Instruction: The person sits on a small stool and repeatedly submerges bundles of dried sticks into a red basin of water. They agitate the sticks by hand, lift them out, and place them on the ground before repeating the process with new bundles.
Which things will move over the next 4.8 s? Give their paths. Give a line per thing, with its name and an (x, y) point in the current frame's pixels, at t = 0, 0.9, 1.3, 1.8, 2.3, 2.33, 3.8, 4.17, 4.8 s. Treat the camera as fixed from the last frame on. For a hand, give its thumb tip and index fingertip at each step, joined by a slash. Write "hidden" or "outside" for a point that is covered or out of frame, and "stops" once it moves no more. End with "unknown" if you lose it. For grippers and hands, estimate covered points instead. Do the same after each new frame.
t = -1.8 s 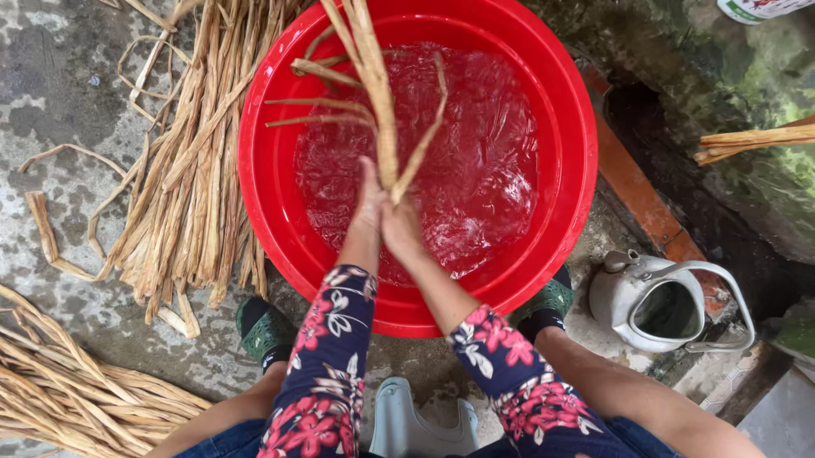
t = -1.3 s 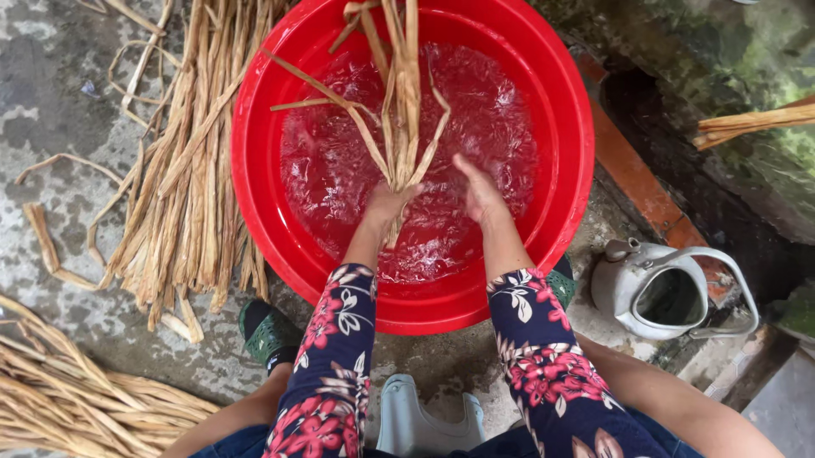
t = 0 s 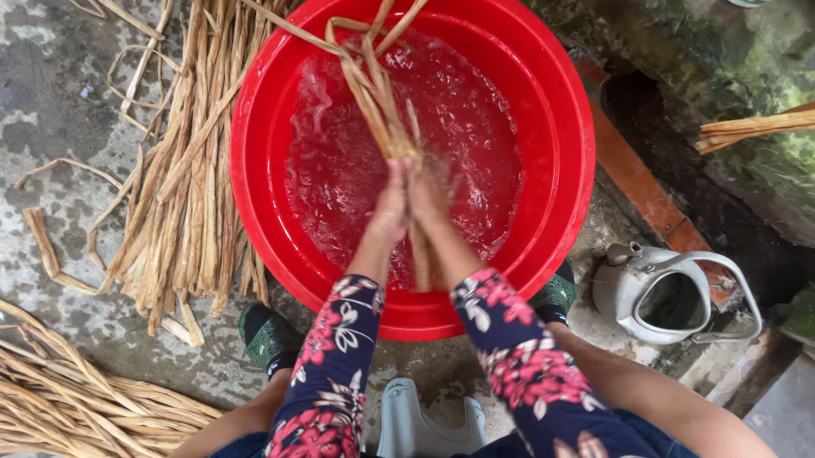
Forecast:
bundle of dried stalks: (388, 134) (444, 170) (420, 167) (417, 175) (448, 249) (454, 246) (412, 232) (430, 228) (439, 89)
left hand: (415, 158)/(422, 174) (408, 167)/(421, 184) (406, 161)/(429, 163) (438, 179)/(440, 189) (475, 236)/(471, 241) (460, 215)/(459, 223) (399, 146)/(388, 139) (443, 256)/(427, 206) (468, 104)/(470, 72)
right hand: (408, 162)/(407, 160) (422, 168)/(428, 162) (424, 162)/(413, 182) (461, 152)/(460, 157) (469, 151)/(473, 147) (463, 149)/(467, 143) (453, 119)/(466, 97) (490, 178)/(496, 177) outside

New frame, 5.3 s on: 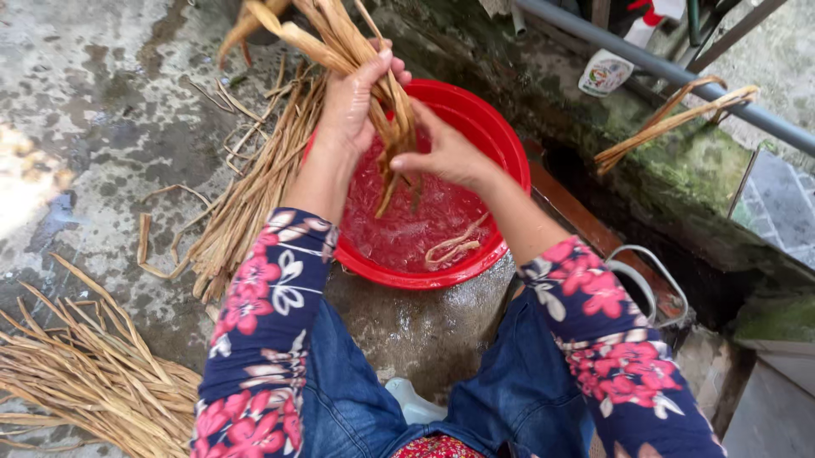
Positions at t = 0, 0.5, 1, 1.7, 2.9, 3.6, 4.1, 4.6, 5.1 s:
bundle of dried stalks: (363, 64) (434, 65) (482, 61) (480, 68) stops
left hand: (386, 53)/(385, 43) (433, 116)/(409, 81) (458, 166)/(426, 104) (444, 159)/(438, 141) stops
right hand: (393, 161)/(406, 93) (422, 108)/(422, 102) (455, 77)/(456, 80) (456, 76)/(455, 81) (455, 78)/(453, 83) stops

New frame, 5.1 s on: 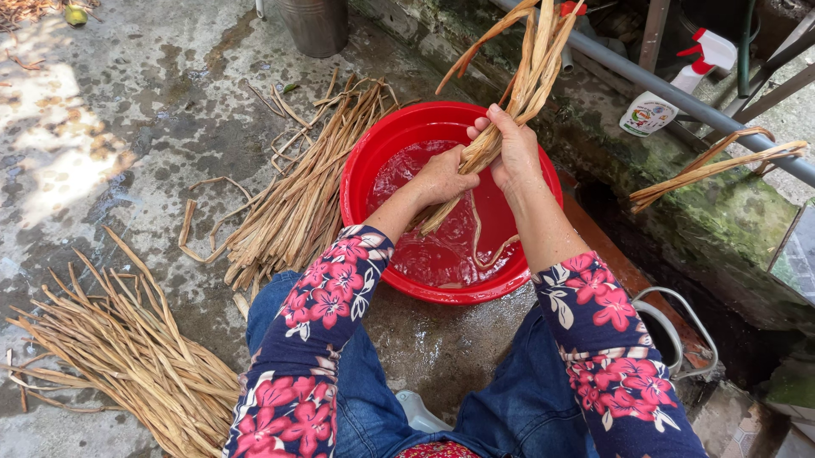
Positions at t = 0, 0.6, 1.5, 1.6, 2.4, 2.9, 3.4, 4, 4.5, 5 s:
bundle of dried stalks: (525, 98) (532, 106) (519, 182) (522, 188) (456, 126) (518, 163) (522, 183) (483, 102) (339, 129) (423, 178)
left hand: (475, 181)/(469, 165) (484, 194)/(474, 165) (466, 229)/(452, 218) (447, 234)/(435, 223) (431, 184)/(431, 168) (471, 229)/(473, 206) (420, 222)/(434, 191) (357, 148)/(357, 140) (352, 94)/(356, 93) (398, 261)/(397, 257)
right hand: (496, 108)/(493, 111) (515, 100)/(511, 110) (586, 122)/(578, 126) (610, 126)/(601, 132) (490, 121)/(472, 130) (520, 133)/(512, 138) (628, 135)/(623, 140) (692, 122)/(639, 132) (540, 204)/(534, 198) (499, 265)/(488, 245)

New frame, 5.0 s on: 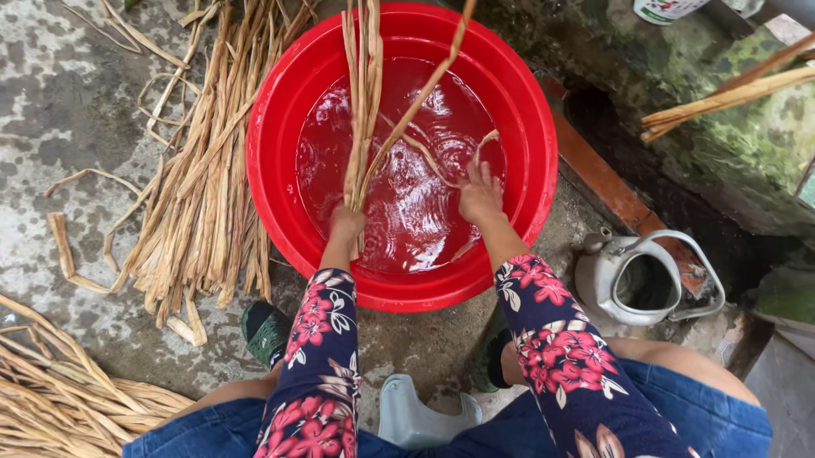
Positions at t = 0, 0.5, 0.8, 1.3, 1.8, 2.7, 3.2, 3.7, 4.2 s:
bundle of dried stalks: (365, 102) (366, 138) (409, 138) (349, 128) (417, 147) (418, 152) (432, 174) (435, 171) (430, 195)
single bent dried stalk: (442, 178) (424, 179) (454, 146) (399, 147) hidden hidden hidden hidden hidden
left hand: (358, 212)/(356, 206) (397, 201)/(400, 200) (431, 211)/(434, 206) (350, 206)/(352, 192) (436, 258)/(429, 252) (339, 204)/(337, 189) (356, 203)/(355, 213) (417, 252)/(402, 245) (344, 224)/(329, 215)
right hand: (474, 199)/(458, 175) (419, 182)/(409, 176) (437, 181)/(425, 175) (486, 168)/(474, 181) (420, 194)/(418, 198) (455, 169)/(448, 184) (457, 177)/(462, 192) (400, 195)/(402, 194) (488, 156)/(481, 162)

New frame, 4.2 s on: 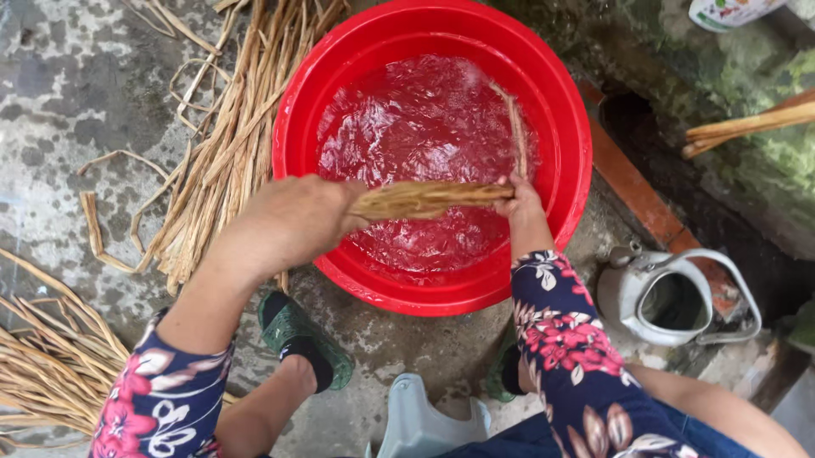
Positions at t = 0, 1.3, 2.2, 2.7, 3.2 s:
bundle of dried stalks: (452, 195) (462, 160) (243, 306) (126, 383) (149, 374)
left hand: (365, 222)/(351, 211) (435, 248)/(426, 243) unknown
right hand: (514, 158)/(506, 163) (433, 176)/(433, 174) (628, 15)/outside unknown

